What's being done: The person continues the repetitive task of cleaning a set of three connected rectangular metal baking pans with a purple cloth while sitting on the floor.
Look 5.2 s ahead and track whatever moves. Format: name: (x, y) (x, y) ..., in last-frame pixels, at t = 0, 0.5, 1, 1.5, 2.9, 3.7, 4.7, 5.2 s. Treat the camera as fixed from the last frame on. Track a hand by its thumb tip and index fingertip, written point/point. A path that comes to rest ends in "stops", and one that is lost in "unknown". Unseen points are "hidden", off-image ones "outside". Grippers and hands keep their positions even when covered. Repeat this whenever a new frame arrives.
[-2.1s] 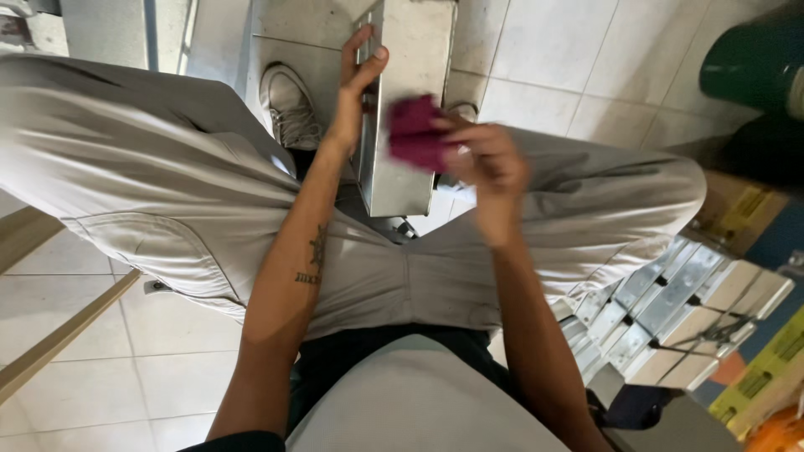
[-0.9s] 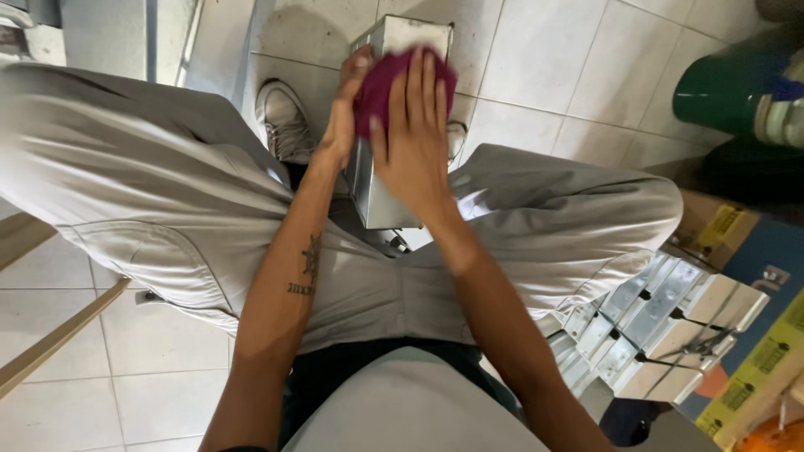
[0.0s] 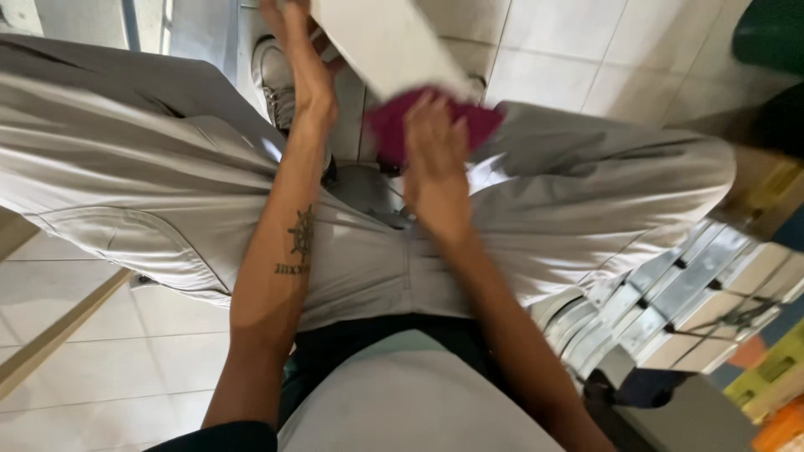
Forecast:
set of three connected metal baking pans: (383, 50) (408, 43) (436, 91) (438, 100) (419, 81) (418, 87) (387, 92) (425, 109)
purple cloth: (427, 123) (479, 72) (519, 56) (524, 45) (435, 88) (471, 71) (453, 83) (506, 77)
left hand: (284, 20)/outside (399, 88)/(403, 79) (414, 78)/(404, 95) (412, 88)/(419, 81) (379, 63)/(377, 83) (354, 102)/(360, 105) (289, 147)/(302, 165) (323, 180)/(314, 199)
right hand: (425, 167)/(412, 121) (463, 118)/(462, 68) (509, 120)/(532, 33) (522, 73)/(546, 32) (453, 109)/(446, 93) (464, 94)/(444, 108) (469, 94)/(450, 98) (534, 50)/(505, 36)

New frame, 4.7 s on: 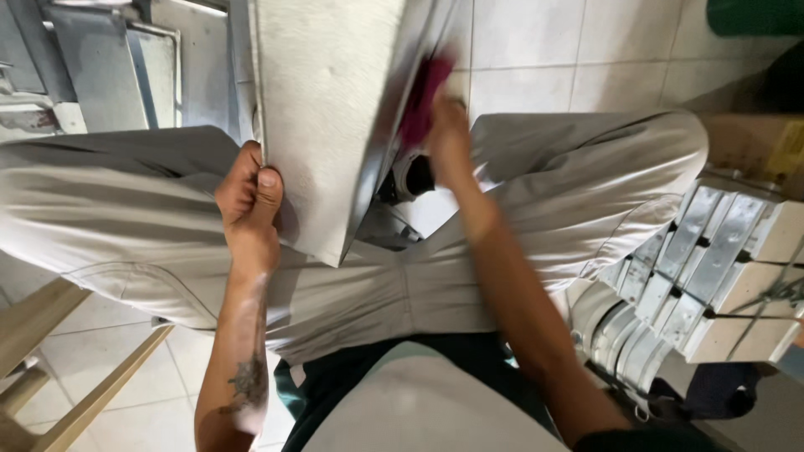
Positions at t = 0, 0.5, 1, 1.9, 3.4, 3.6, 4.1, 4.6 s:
set of three connected metal baking pans: (345, 113) (369, 116) (356, 126) (339, 113) (300, 131) (305, 110) (388, 64) (402, 84)
purple cloth: (423, 100) (465, 83) (470, 62) (440, 135) (465, 52) (505, 35) (606, 82) (437, 123)
left hand: (266, 173)/(284, 189) (285, 190)/(289, 213) (279, 207)/(282, 228) (258, 204)/(279, 203) (228, 267)/(246, 247) (197, 243)/(207, 227) (212, 80)/(207, 50) (405, 121)/(361, 52)
right hand: (439, 106)/(426, 114) (483, 53)/(455, 48) (486, 47)/(451, 57) (446, 163)/(439, 154) (472, 24)/(468, 47) (503, 7)/(493, 25) (604, 52)/(599, 79) (441, 99)/(431, 108)

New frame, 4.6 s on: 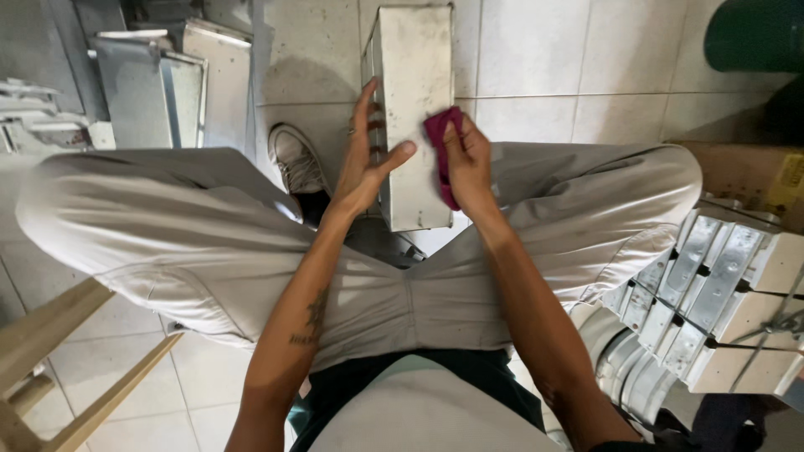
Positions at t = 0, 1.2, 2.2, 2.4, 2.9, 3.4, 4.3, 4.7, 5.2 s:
set of three connected metal baking pans: (412, 116) (398, 141) (364, 121) (360, 122) (368, 128) (359, 131) stops
purple cloth: (443, 151) (396, 79) (364, 148) (390, 88) (354, 209) (379, 120) (409, 103) (398, 84) (396, 99)
left hand: (413, 150)/(375, 86) (388, 149)/(367, 102) (353, 112)/(313, 74) (355, 113)/(317, 75) (355, 111)/(316, 76) (353, 116)/(313, 83) stops
right hand: (448, 129)/(438, 137) (415, 90)/(401, 56) (360, 187)/(375, 195) (369, 151)/(372, 124) (342, 197)/(347, 200) (395, 113)/(368, 104) (430, 104)/(417, 88) (365, 167)/(363, 135) (373, 163)/(364, 121)

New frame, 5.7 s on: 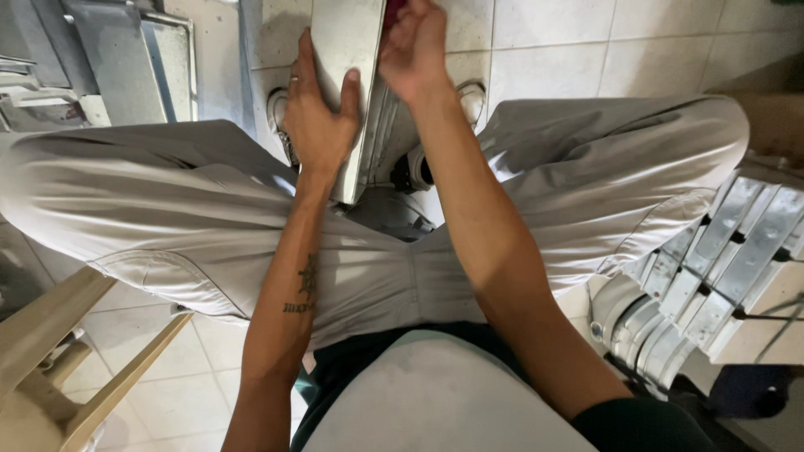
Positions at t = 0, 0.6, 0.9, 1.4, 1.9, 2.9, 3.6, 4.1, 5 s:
set of three connected metal baking pans: (354, 88) (360, 81) (352, 88) (355, 90) (358, 83) (356, 86) (363, 79) (370, 85) (376, 90)
purple cloth: (393, 13) (371, 101) (400, 52) (401, 28) (369, 148) (437, 56) (401, 38) (418, 58) (452, 58)
left hand: (353, 78)/(303, 39) (348, 71)/(303, 32) (337, 73)/(294, 35) (347, 77)/(306, 37) (338, 75)/(298, 40) (361, 79)/(293, 30) (371, 106)/(313, 25) (342, 134)/(267, 23) (346, 137)/(241, 44)
right hand: (407, 2)/(415, 19) (385, 88)/(345, 79) (427, 78)/(408, 65) (368, 114)/(349, 54) (384, 130)/(367, 133) (464, 63)/(442, 47) (358, 105)/(351, 87) (446, 76)/(442, 57) (474, 65)/(447, 31)

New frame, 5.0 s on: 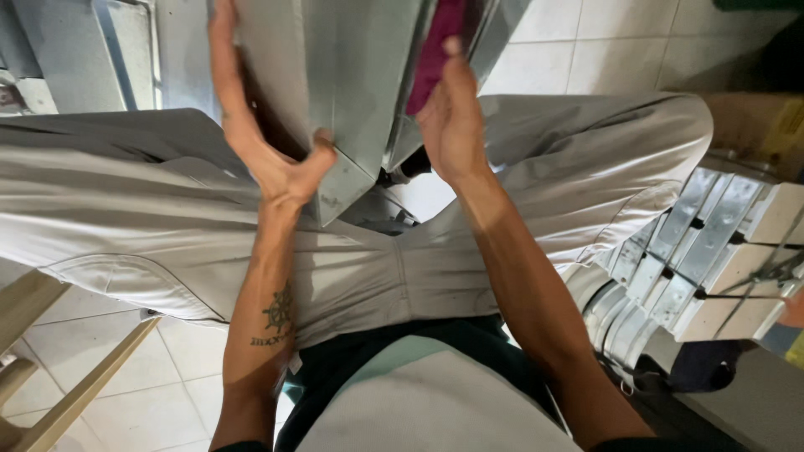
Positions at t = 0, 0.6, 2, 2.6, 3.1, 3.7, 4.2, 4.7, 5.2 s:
set of three connected metal baking pans: (364, 82) (370, 93) (351, 101) (367, 87) (376, 74) (380, 80) (385, 71) (364, 62) (365, 56)
purple cloth: (435, 53) (401, 172) (465, 46) (439, 82) (447, 78) outside outside (426, 12) (491, 62)
left hand: (331, 130)/(219, 26) (343, 152)/(257, 37) (340, 146)/(251, 42) (346, 145)/(249, 30) (324, 148)/(217, 24) (349, 161)/(258, 50) (347, 154)/(246, 52) (274, 143)/(139, 31) (261, 141)/(136, 26)
right hand: (457, 61)/(429, 26) (410, 172)/(412, 165) (437, 99)/(423, 92) (417, 142)/(406, 138) (425, 139)/(413, 117) outside outside (422, 46)/(399, 41) (539, 55)/(530, 78)

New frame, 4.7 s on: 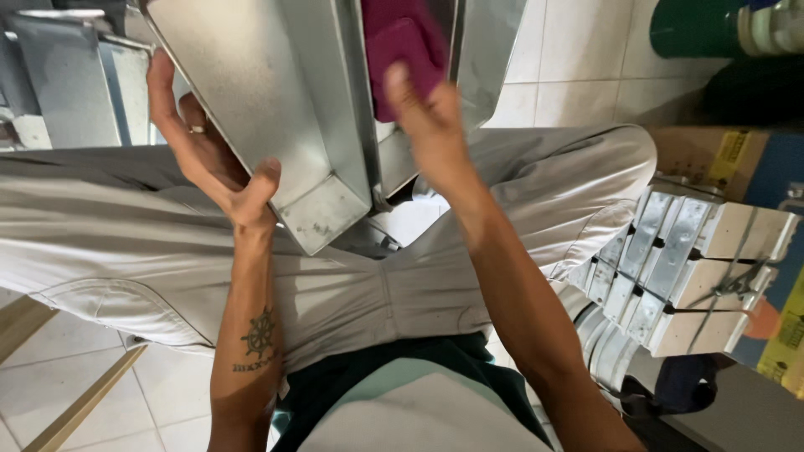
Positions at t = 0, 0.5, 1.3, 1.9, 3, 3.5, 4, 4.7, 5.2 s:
set of three connected metal baking pans: (352, 94) (353, 89) (377, 93) (340, 98) (354, 103) (355, 111) (381, 119) (401, 118) (381, 98)
purple cloth: (404, 53) (465, 95) (523, 5) (508, 36) (543, 18) (492, 38) (522, 37) (569, 16) (551, 7)
left hand: (271, 164)/(156, 68) (259, 163)/(152, 64) (262, 177)/(165, 65) (240, 180)/(123, 59) (260, 169)/(161, 64) (266, 179)/(170, 72) (293, 185)/(212, 69) (323, 197)/(254, 91) (319, 199)/(248, 104)
right hand: (402, 81)/(383, 77) (505, 89)/(500, 109) (523, 9)/outside (530, 70)/(511, 75) (529, 100)/(514, 85) (481, 60)/(479, 28) (496, 94)/(495, 101) (620, 9)/(581, 23) outside

